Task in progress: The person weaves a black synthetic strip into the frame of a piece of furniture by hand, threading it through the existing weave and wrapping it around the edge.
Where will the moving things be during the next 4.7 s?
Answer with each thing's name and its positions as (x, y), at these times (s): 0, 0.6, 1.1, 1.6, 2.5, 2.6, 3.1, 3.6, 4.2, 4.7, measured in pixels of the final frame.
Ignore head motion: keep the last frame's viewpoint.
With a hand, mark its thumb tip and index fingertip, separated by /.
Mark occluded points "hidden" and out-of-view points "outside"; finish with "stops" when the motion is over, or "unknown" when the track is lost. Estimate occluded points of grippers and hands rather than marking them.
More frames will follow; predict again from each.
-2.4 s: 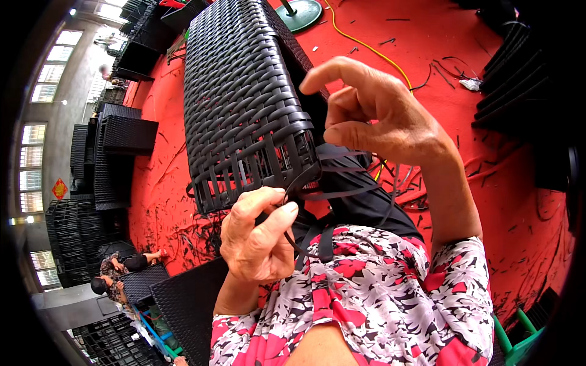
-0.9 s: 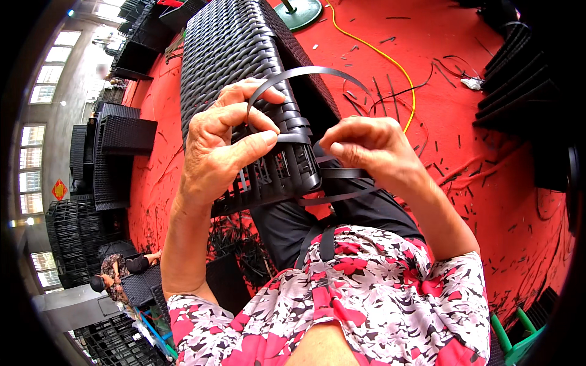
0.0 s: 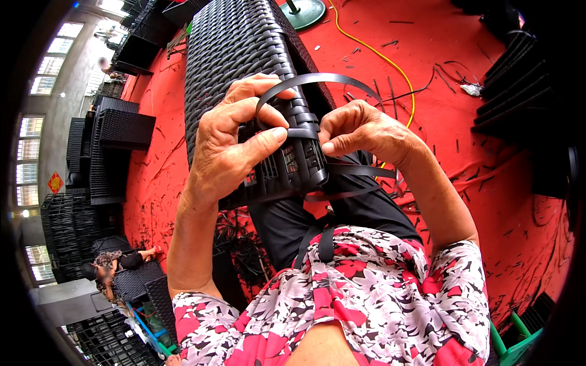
black woven furniture frame: (245, 73) (239, 75) (225, 78) (227, 72) (239, 72) (234, 74) (224, 76) (225, 79) (229, 78) (243, 69)
long black synthetic strip: (316, 78) (303, 83) (294, 146) (307, 101) (311, 105) (312, 97) (315, 67) (307, 66) (302, 71) (326, 54)
left hand: (283, 136)/(283, 129) (286, 134)/(287, 125) (296, 162)/(283, 142) (280, 146)/(274, 137) (278, 143)/(273, 140) (277, 143)/(274, 139) (277, 137)/(272, 135) (284, 135)/(277, 129) (287, 146)/(282, 123) (279, 141)/(272, 136)
right hand: (324, 151)/(323, 151) (332, 149)/(324, 133) (254, 137)/(250, 126) (283, 130)/(266, 113) (328, 158)/(323, 159) (333, 152)/(328, 148) (328, 152)/(309, 128) (296, 151)/(282, 131) (273, 149)/(277, 136) (339, 98)/(319, 79)

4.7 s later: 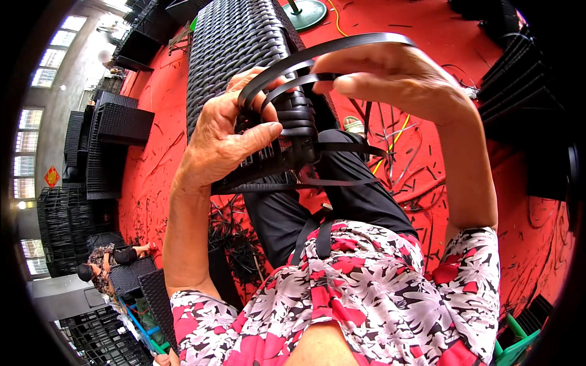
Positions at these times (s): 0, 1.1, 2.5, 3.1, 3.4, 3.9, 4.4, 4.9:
black woven furniture frame: (245, 59) (233, 67) (234, 61) (236, 61) (254, 88) stops
long black synthetic strip: (325, 47) (330, 116) (309, 64) (361, 103) (407, 132) (308, 165) (355, 187) (266, 233)
left hand: (277, 131)/(271, 125) (279, 132)/(273, 120) (284, 125)/(277, 110) (305, 121)/(297, 108) (375, 114)/(379, 79) (275, 226)/(277, 188) (299, 259)/(298, 253) (239, 309)/(228, 299)
right hand: (337, 87)/(318, 70) (385, 165)/(354, 124) (263, 131)/(273, 126) (391, 167)/(376, 169) (332, 213)/(324, 189) (301, 211)/(308, 208) (346, 215)/(325, 222) (272, 302)/(253, 276)

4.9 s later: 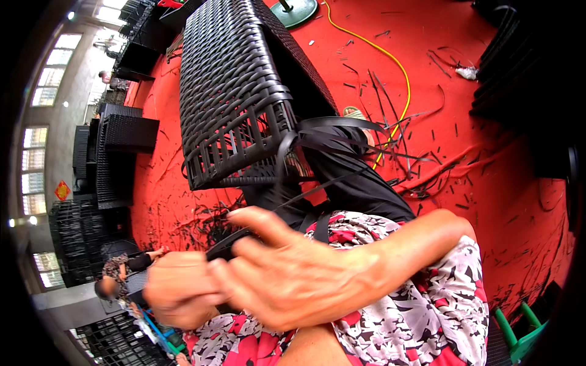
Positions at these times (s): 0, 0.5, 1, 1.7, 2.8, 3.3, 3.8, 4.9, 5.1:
black woven furniture frame: (243, 91) (243, 91) (243, 91) (243, 91) (243, 91) (243, 91) (233, 94) (188, 81) (192, 85)
long black synthetic strip: (247, 229) (213, 184) (147, 213) (282, 177) (311, 151) (242, 208) (369, 29) (416, 164) (421, 172)
left hand: (223, 303)/(212, 293) (135, 292)/(133, 285) (124, 294)/(133, 290) (297, 263)/(284, 261) (302, 244)/(300, 241) (185, 216)/(188, 200) (244, 168)/(214, 159) (202, 178)/(176, 161) (209, 184)/(185, 168)
right hand: (254, 297)/(232, 270) (157, 295)/(162, 283) (289, 103)/(287, 100) (335, 260)/(306, 233) (345, 243)/(340, 238) (325, 222)/(315, 215) (254, 59)/(273, 50) (229, 54)/(209, 31) (229, 50)/(216, 45)

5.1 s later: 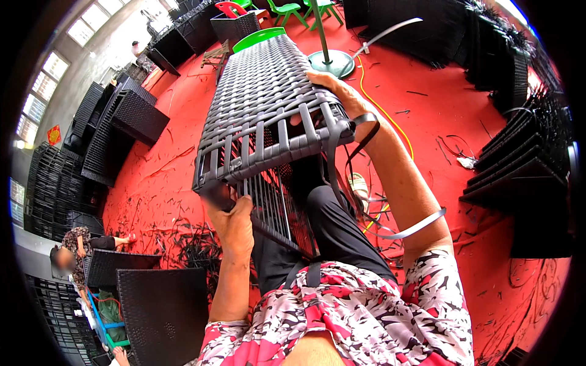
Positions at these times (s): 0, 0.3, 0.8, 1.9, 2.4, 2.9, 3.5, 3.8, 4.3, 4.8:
black woven furniture frame: (267, 110) (284, 142) (301, 152) (324, 169) (324, 169) (325, 147) (325, 146) (325, 146) (320, 141) (319, 167)
long black synthetic strip: (417, 227) (430, 266) (424, 301) (378, 201) (375, 208) (398, 211) (385, 215) (380, 214) (378, 213) (355, 181)
left hand: (246, 197)/(230, 176) (264, 228)/(254, 212) (271, 231)/(261, 219) (329, 190)/(333, 167) (363, 207)/(360, 201) (346, 210)/(354, 200) (348, 211)/(357, 200) (343, 214)/(353, 205) (346, 214)/(354, 205) (333, 211)/(322, 204)
right hand: (311, 99)/(298, 88) (377, 133)/(371, 121) (416, 199)/(412, 175) (407, 237)/(407, 244) (387, 214)/(380, 202) (416, 216)/(416, 204) (405, 219)/(403, 211) (396, 220)/(393, 211) (384, 214)/(382, 203) (363, 208)/(359, 191)

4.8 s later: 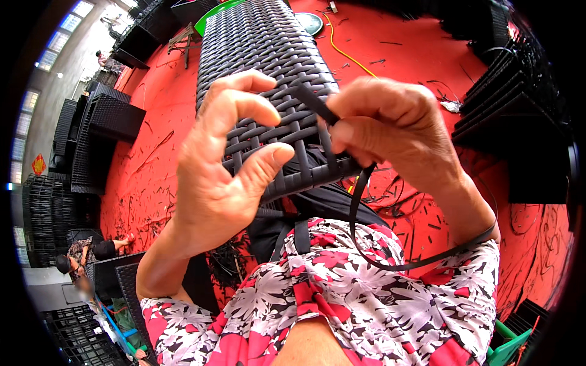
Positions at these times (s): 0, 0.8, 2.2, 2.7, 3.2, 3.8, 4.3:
black woven furniture frame: (266, 96) (266, 97) (263, 99) (257, 103) (190, 116) (245, 108) (208, 123)
long black synthetic strip: (316, 104) (326, 161) (296, 159) (291, 167) (216, 166) (264, 176) (239, 169)
left hand: (293, 147)/(279, 142) (293, 173)/(286, 166) (265, 178)/(264, 168) (268, 173)/(270, 169) (192, 177)/(200, 166) (247, 188)/(247, 182) (214, 184)/(219, 183)
right hand: (332, 138)/(324, 118) (366, 153)/(368, 153) (325, 154)/(317, 151) (309, 162)/(298, 159) (240, 164)/(224, 159) (296, 163)/(289, 164) (258, 166)/(245, 159)

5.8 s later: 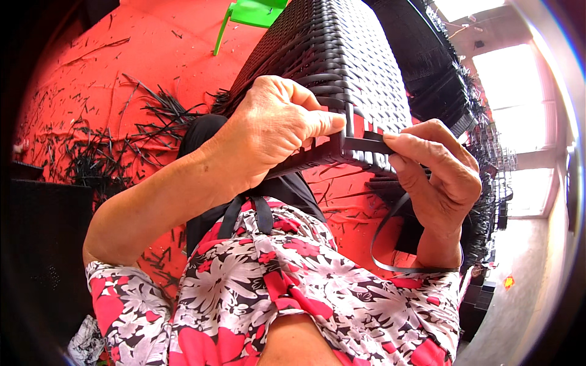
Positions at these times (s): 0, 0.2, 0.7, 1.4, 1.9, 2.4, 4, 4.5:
black woven furniture frame: (330, 73) (331, 71) (322, 68) (346, 70) (362, 70) outside (390, 7) outside
long black synthetic strip: (366, 145) (360, 149) (346, 111) (391, 134) (393, 136) (445, 184) (443, 121) (435, 106)
left hand: (347, 117)/(333, 127) (342, 110)/(329, 117) (320, 102)/(317, 109) (329, 107)/(320, 122) (320, 80)/(308, 101) outside outside outside
right hand: (390, 160)/(392, 136) (388, 154)/(388, 134) (384, 126)/(375, 110) (410, 145)/(412, 141) (376, 109)/(384, 110) outside/(432, 4) outside outside

